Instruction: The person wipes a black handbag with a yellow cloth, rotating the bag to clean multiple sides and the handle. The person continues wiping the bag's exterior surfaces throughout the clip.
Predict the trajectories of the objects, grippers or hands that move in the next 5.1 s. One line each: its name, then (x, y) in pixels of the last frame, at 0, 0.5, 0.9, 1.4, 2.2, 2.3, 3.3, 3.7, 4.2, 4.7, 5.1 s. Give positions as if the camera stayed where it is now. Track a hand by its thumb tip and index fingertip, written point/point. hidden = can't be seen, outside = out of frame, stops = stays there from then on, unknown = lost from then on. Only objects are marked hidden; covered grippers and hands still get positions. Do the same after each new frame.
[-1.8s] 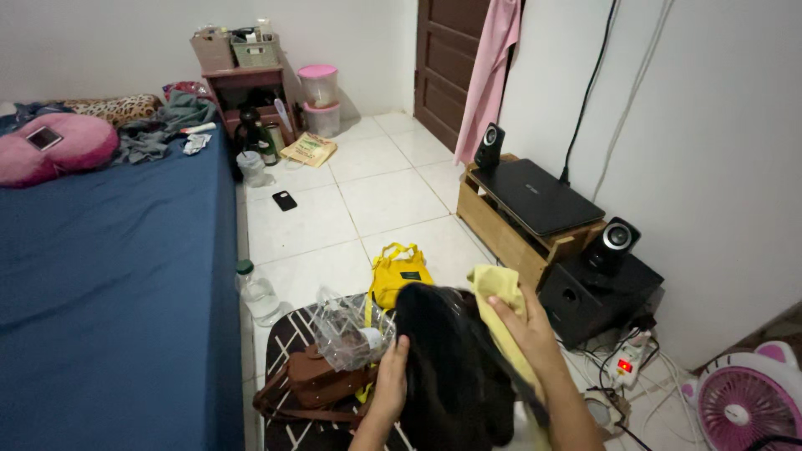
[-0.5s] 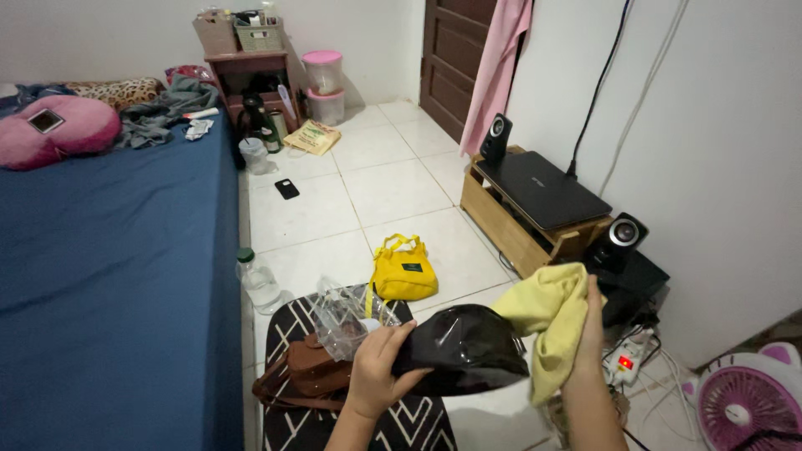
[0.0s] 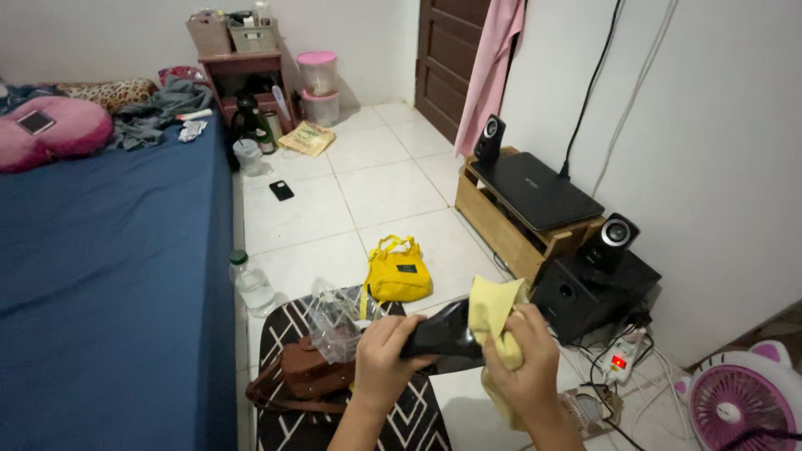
black handbag: (446, 335) (445, 327) (453, 317) (449, 314) (434, 326) (434, 329) (440, 322) (425, 315) (448, 356) (417, 326) (444, 328)
yellow cloth: (495, 319) (496, 306) (519, 339) (454, 369) (544, 369) (527, 350) (477, 309) (450, 379) (454, 296) (505, 395) (496, 382)
left hand: (437, 360)/(421, 317) (439, 351)/(427, 323) (449, 349)/(429, 318) (439, 342)/(401, 305) (385, 318)/(389, 332) (389, 321)/(391, 333) (418, 323)/(408, 321) (372, 320)/(381, 326) (399, 331)/(398, 326) (350, 327)/(376, 326) (390, 327)/(430, 326)
right hand: (491, 338)/(500, 324) (487, 325)/(501, 310) (529, 317)/(540, 298) (440, 393)/(444, 373) (587, 340)/(560, 318) (561, 328)/(539, 305) (443, 316)/(467, 284) (452, 412)/(447, 386) (440, 306)/(459, 277) (513, 387)/(510, 373) (521, 348)/(507, 345)

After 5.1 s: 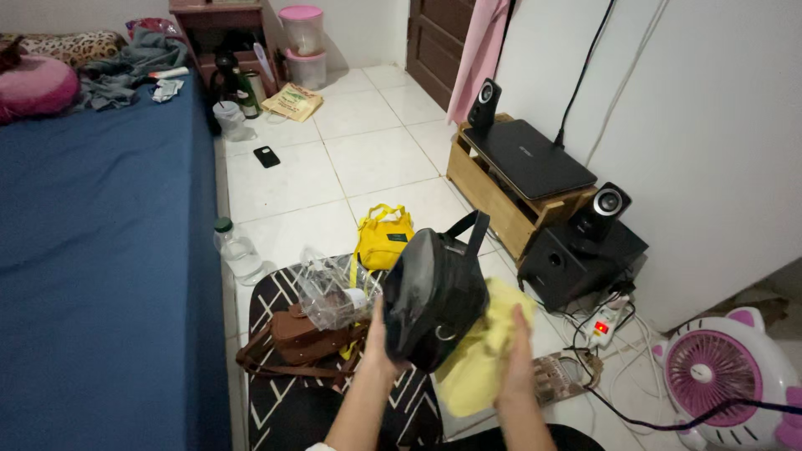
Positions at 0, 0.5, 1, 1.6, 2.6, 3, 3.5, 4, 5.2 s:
black handbag: (435, 298) (448, 303) (454, 299) (452, 276) (452, 282) (466, 286) (451, 294) (449, 308) (446, 315)
yellow cloth: (485, 351) (499, 319) (493, 326) (537, 329) (531, 324) (525, 344) (443, 387) (491, 331) (523, 322)
left hand: (381, 298)/(421, 297) (412, 309)/(416, 318) (440, 291)/(427, 303) (428, 295)/(414, 300) (391, 254)/(385, 233) (431, 279)/(398, 263) (407, 287)/(408, 277) (403, 291)/(408, 284) (385, 297)/(393, 286)
right hand: (511, 317)/(497, 315) (480, 303)/(490, 302) (468, 315)/(481, 308) (557, 309)/(553, 299) (477, 317)/(520, 289) (460, 331)/(509, 302) (411, 364)/(428, 325) (481, 354)/(510, 309) (519, 336)/(539, 302)

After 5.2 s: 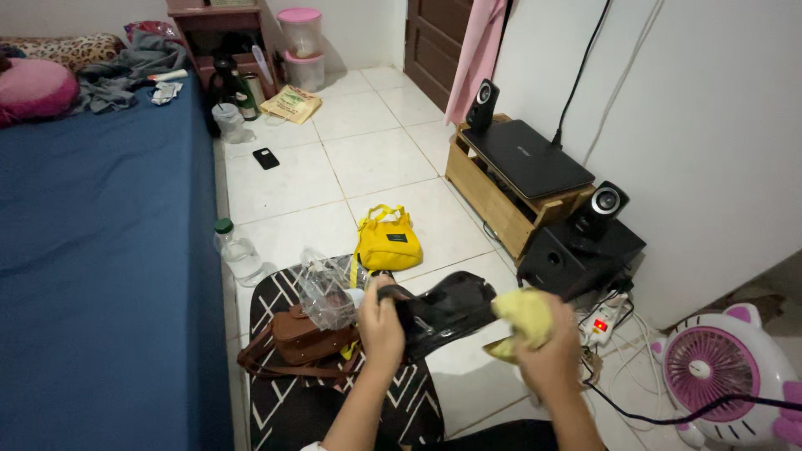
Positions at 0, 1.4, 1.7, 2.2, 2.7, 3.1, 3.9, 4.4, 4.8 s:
black handbag: (446, 313) (448, 296) (464, 297) (457, 309) (469, 298) (452, 297) (452, 304) (456, 284) (434, 285)
yellow cloth: (523, 319) (474, 320) (507, 348) (519, 322) (441, 373) (491, 317) (461, 362) (475, 351) (476, 331)
left hand: (386, 295)/(394, 285) (400, 292)/(405, 281) (393, 284)/(405, 287) (385, 297)/(396, 301) (391, 284)/(402, 290) (393, 285)/(402, 280) (444, 330)/(431, 326) (465, 350)/(454, 357) (463, 373)/(463, 367)
right hand: (518, 333)/(538, 299) (469, 343)/(483, 304) (502, 347)/(511, 322) (509, 337)/(517, 306) (428, 389)/(437, 357) (481, 343)/(496, 297) (454, 341)/(462, 322) (484, 311)/(472, 313) (462, 322)/(460, 322)

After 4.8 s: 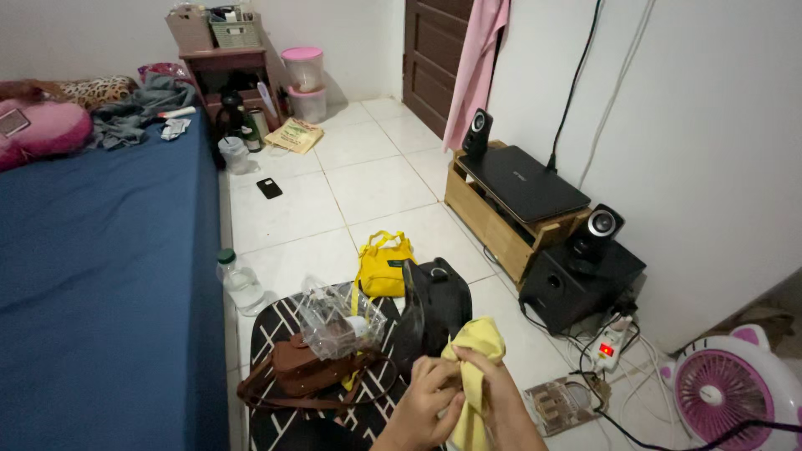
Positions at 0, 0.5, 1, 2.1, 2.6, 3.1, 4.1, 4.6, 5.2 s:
black handbag: (432, 311) (414, 338) (418, 334) (415, 353) (399, 342) (427, 346) (420, 365) (437, 334) (495, 336)
yellow cloth: (476, 357) (470, 381) (484, 375) (470, 379) (448, 371) (498, 381) (445, 343) (509, 298) (457, 322)
left hand: (464, 401)/(463, 395) (402, 321)/(361, 293) (401, 331)/(355, 303) (399, 325)/(388, 347) (361, 316)/(362, 340) (364, 315)/(365, 340) (430, 339)/(425, 343) (413, 311)/(401, 321) (414, 299)/(430, 313)
right hand: (462, 348)/(460, 348) (450, 373)/(455, 355) (465, 377)/(464, 351) (451, 352)/(459, 332) (435, 378)/(439, 339) (484, 383)/(500, 359) (447, 300)/(452, 297) (505, 267)/(527, 253) (429, 336)/(437, 312)

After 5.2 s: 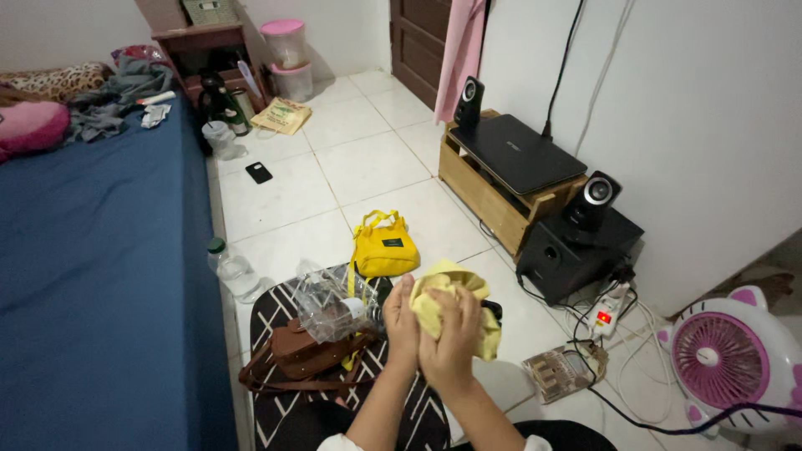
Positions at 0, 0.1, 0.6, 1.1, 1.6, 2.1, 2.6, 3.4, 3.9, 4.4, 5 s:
black handbag: (491, 313) (493, 323) (436, 269) (419, 297) (469, 261) (462, 291) (443, 307) (414, 326) (420, 325) (416, 284) (395, 357)
yellow cloth: (451, 302) (430, 311) (546, 305) (450, 253) (418, 308) (539, 315) (501, 335) (468, 313) (504, 318) (466, 290) (425, 307)
left hand: (408, 280)/(424, 293) (403, 285)/(426, 291) (348, 262)/(371, 269) (387, 275)/(404, 284) (393, 269)/(423, 282) (386, 282)/(395, 288) (448, 300)/(452, 282) (366, 270)/(405, 246) (372, 274)/(400, 272) (411, 279)/(409, 278) (397, 278)/(407, 272)
right hand: (423, 317)/(430, 293) (413, 332)/(411, 303) (556, 285)/(581, 266) (445, 265)/(469, 233) (408, 338)/(409, 323) (573, 312)/(571, 292) (529, 318)/(522, 299) (472, 338)/(473, 308) (502, 306)/(509, 285) (461, 305)/(472, 273) (422, 339)/(411, 324)

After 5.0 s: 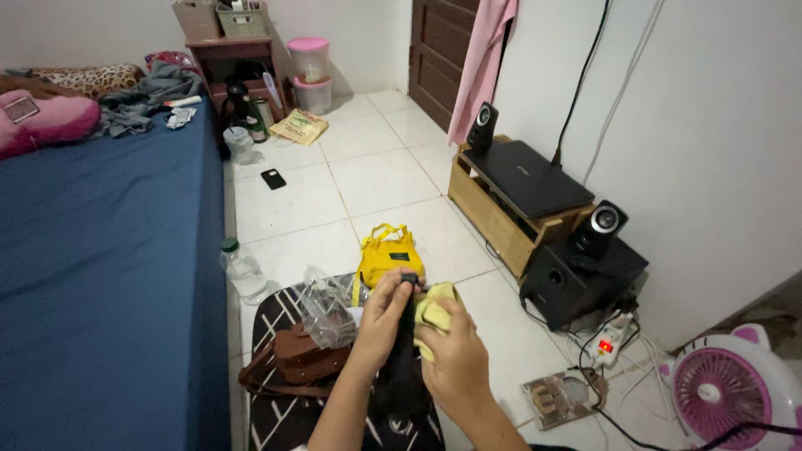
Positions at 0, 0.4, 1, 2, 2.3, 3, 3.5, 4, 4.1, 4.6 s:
black handbag: (401, 363) (409, 343) (408, 315) (390, 306) (409, 316) (445, 372) (413, 334) (411, 355) (405, 358) (416, 351)
yellow cloth: (434, 316) (453, 346) (458, 317) (547, 308) (477, 316) (467, 293) (451, 353) (513, 312) (459, 314) (458, 313)
left hand: (408, 285)/(418, 281) (388, 279)/(398, 271) (377, 278)/(373, 273) (405, 304)/(350, 274) (404, 303)/(354, 275) (392, 327)/(394, 271) (353, 306)/(346, 263) (363, 303)/(367, 260) (366, 310)/(370, 267) (396, 306)/(383, 263)
right hand: (429, 347)/(419, 331) (446, 382)/(434, 365) (453, 356)/(443, 327) (558, 305)/(581, 290) (485, 332)/(499, 303) (477, 292)/(480, 280) (478, 371)/(463, 350) (540, 306)/(524, 295) (460, 324)/(461, 316) (429, 382)/(468, 317)

